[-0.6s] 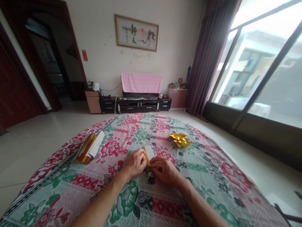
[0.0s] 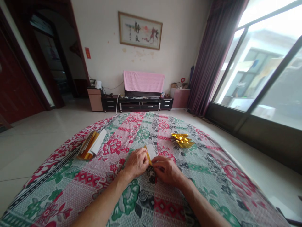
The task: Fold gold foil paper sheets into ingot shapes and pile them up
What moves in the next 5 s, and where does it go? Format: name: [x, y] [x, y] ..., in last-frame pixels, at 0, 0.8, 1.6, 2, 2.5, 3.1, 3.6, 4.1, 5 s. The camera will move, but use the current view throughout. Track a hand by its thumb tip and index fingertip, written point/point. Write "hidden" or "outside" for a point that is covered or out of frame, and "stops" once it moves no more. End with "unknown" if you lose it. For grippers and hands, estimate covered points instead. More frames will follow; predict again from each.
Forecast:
left hand: [146, 158]/[147, 161] [146, 158]/[147, 160] [146, 158]/[147, 160] [146, 157]/[147, 160] [146, 159]/[148, 157] [142, 155]/[148, 153] stops
right hand: [157, 168]/[151, 171] [157, 168]/[151, 170] [156, 169]/[147, 167] [157, 170]/[149, 169] [157, 171]/[148, 169] [154, 167]/[149, 168] [151, 166]/[147, 165] [150, 168]/[145, 164] [146, 172]/[142, 162]

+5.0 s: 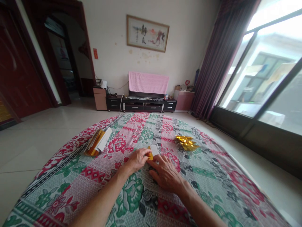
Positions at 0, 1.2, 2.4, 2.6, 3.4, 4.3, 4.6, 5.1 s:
gold foil paper sheet: [152, 153] [153, 155] [153, 155] [153, 153] [155, 156] [158, 159] stops
left hand: [147, 157]/[153, 154] [148, 159]/[153, 154] [149, 159]/[154, 155] [149, 159]/[154, 155] [150, 159]/[153, 161] [151, 161]/[152, 162] [152, 164]/[152, 165] [151, 164]/[152, 164]
right hand: [150, 172]/[147, 162] [158, 168]/[152, 169] [161, 168]/[154, 167] [158, 171]/[150, 165] [164, 165]/[158, 163] [164, 177]/[156, 171] [163, 178]/[154, 169] [163, 170]/[155, 169]

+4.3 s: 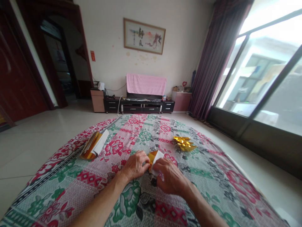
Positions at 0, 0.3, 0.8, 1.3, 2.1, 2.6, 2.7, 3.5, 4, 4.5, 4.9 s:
right hand: [161, 178]/[154, 173] [161, 180]/[151, 171] [160, 172]/[153, 171] [159, 174]/[152, 172] [153, 166]/[154, 171] [155, 164]/[155, 170] [155, 165]/[155, 170] [155, 166]/[154, 167] [153, 164]/[153, 168] [151, 165]/[152, 168] [149, 164]/[152, 166]

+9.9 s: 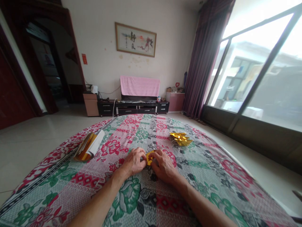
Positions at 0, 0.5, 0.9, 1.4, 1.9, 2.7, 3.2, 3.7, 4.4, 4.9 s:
gold foil paper sheet: [149, 158] [151, 159] [154, 158] [152, 158] [155, 155] stops
left hand: [144, 161]/[146, 161] [145, 161]/[146, 161] [145, 160]/[148, 160] [141, 155]/[144, 156] [145, 157]/[151, 155] [154, 166]/[158, 168] [156, 163]/[157, 166] [154, 161]/[154, 164] stops
right hand: [154, 163]/[149, 158] [160, 161]/[151, 156] [161, 151]/[157, 149] [158, 153]/[157, 149] [160, 155]/[158, 148] [163, 160]/[161, 159] [163, 164]/[159, 165] stops

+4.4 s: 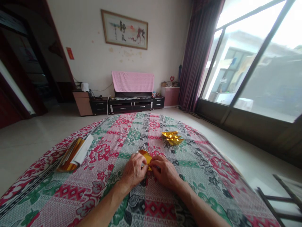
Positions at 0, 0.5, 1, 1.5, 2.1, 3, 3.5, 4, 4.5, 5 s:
gold foil paper sheet: [146, 158] [146, 158] [146, 158] [145, 158] [145, 158] [142, 161] stops
left hand: [146, 163]/[146, 165] [146, 164]/[146, 166] [146, 164]/[147, 165] [147, 164]/[147, 166] [145, 163]/[147, 166] [128, 155]/[134, 152] [137, 159]/[140, 160] [135, 163]/[140, 165] [134, 163]/[139, 164] [135, 167]/[139, 168]

